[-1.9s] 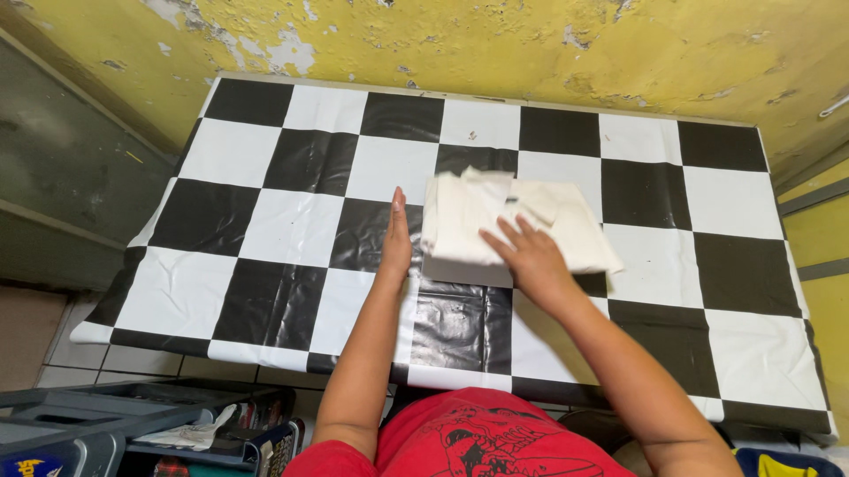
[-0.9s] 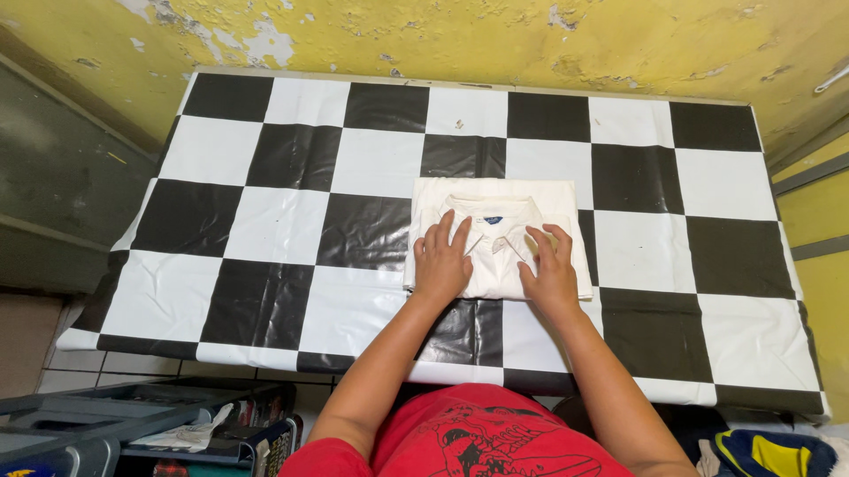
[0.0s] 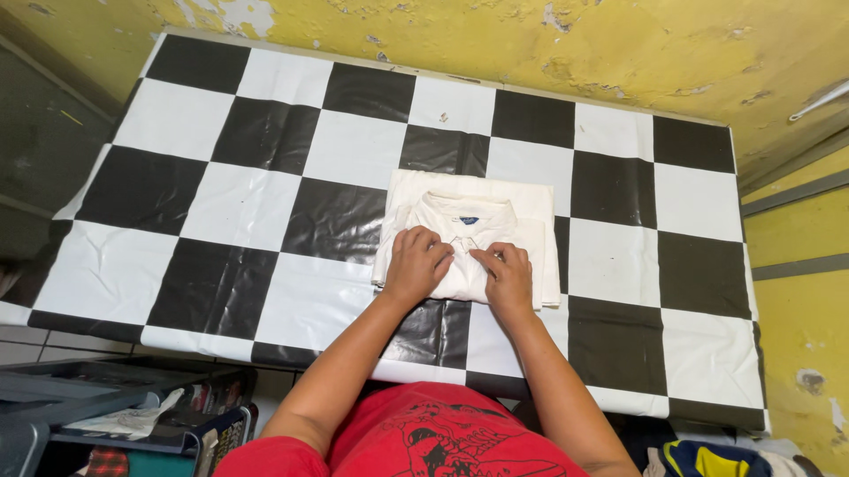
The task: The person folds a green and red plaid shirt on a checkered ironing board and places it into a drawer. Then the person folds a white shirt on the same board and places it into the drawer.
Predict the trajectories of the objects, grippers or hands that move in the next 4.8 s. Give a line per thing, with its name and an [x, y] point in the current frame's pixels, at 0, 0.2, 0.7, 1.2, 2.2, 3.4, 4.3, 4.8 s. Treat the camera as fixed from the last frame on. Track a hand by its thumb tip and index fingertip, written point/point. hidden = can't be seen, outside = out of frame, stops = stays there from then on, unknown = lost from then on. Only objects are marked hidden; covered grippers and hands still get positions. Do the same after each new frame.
left hand: [451, 260]/[449, 253] [452, 260]/[451, 252] [450, 236]/[457, 223] [447, 232]/[444, 229] [453, 242]/[449, 237] [445, 243]/[448, 238] [452, 250]/[452, 246] [452, 249]/[448, 232]
right hand: [490, 267]/[471, 252] [495, 269]/[472, 246] [488, 266]/[472, 241] [485, 266]/[466, 245] [460, 242]/[463, 240] stops

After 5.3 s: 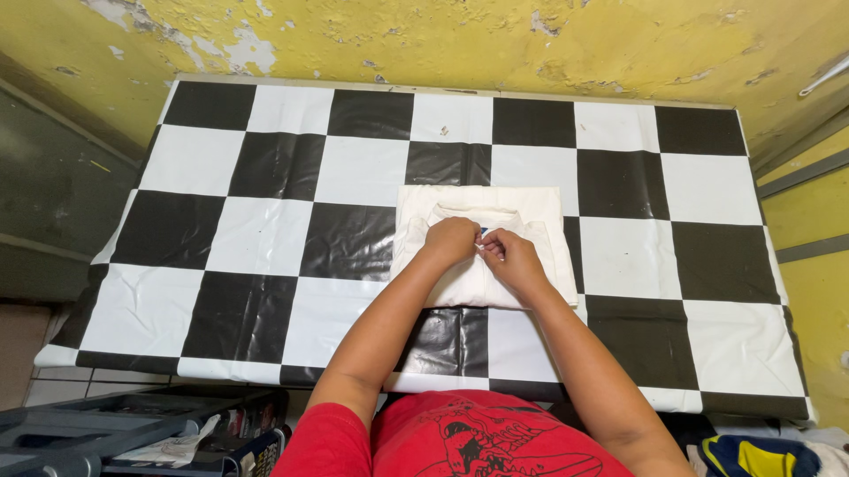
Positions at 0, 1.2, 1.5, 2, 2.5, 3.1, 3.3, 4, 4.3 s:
left hand: [474, 250]/[475, 243] [477, 262]/[478, 231] [477, 256]/[478, 233] [474, 258]/[448, 217] [424, 225]/[415, 222] [456, 238]/[445, 206] [463, 252]/[447, 222] [425, 257]/[403, 230] [423, 256]/[398, 241]
right hand: [482, 253]/[482, 245] [480, 250]/[481, 245] [482, 249]/[482, 245] [491, 266]/[500, 232] [531, 228]/[536, 223] [493, 249]/[504, 219] [481, 264]/[492, 232] [527, 264]/[557, 232] [527, 263]/[564, 228]

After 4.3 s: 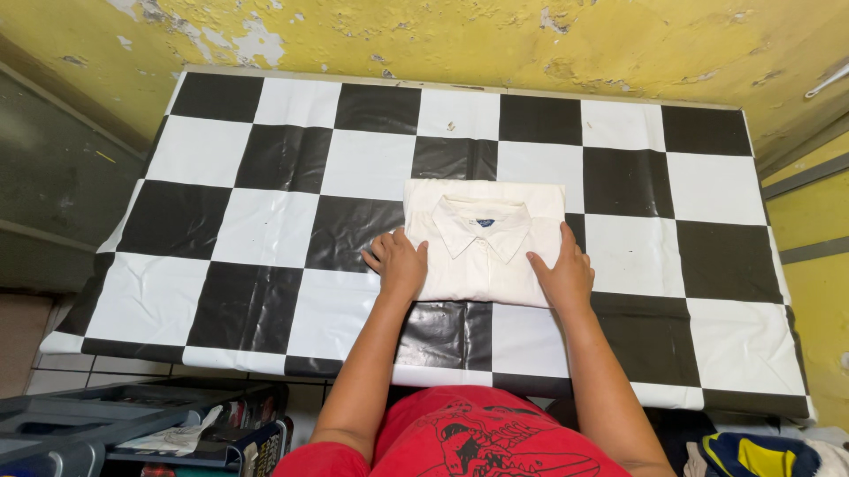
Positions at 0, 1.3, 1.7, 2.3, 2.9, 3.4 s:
folded white collared shirt: [486, 244] [503, 266] [481, 291] [306, 444] outside outside
left hand: [425, 248]/[400, 233] [432, 280]/[434, 250] [409, 323]/[406, 293] outside outside outside
right hand: [529, 258]/[566, 224] [562, 273]/[563, 242] [542, 292]/[543, 257] [376, 404]/[358, 368] outside outside

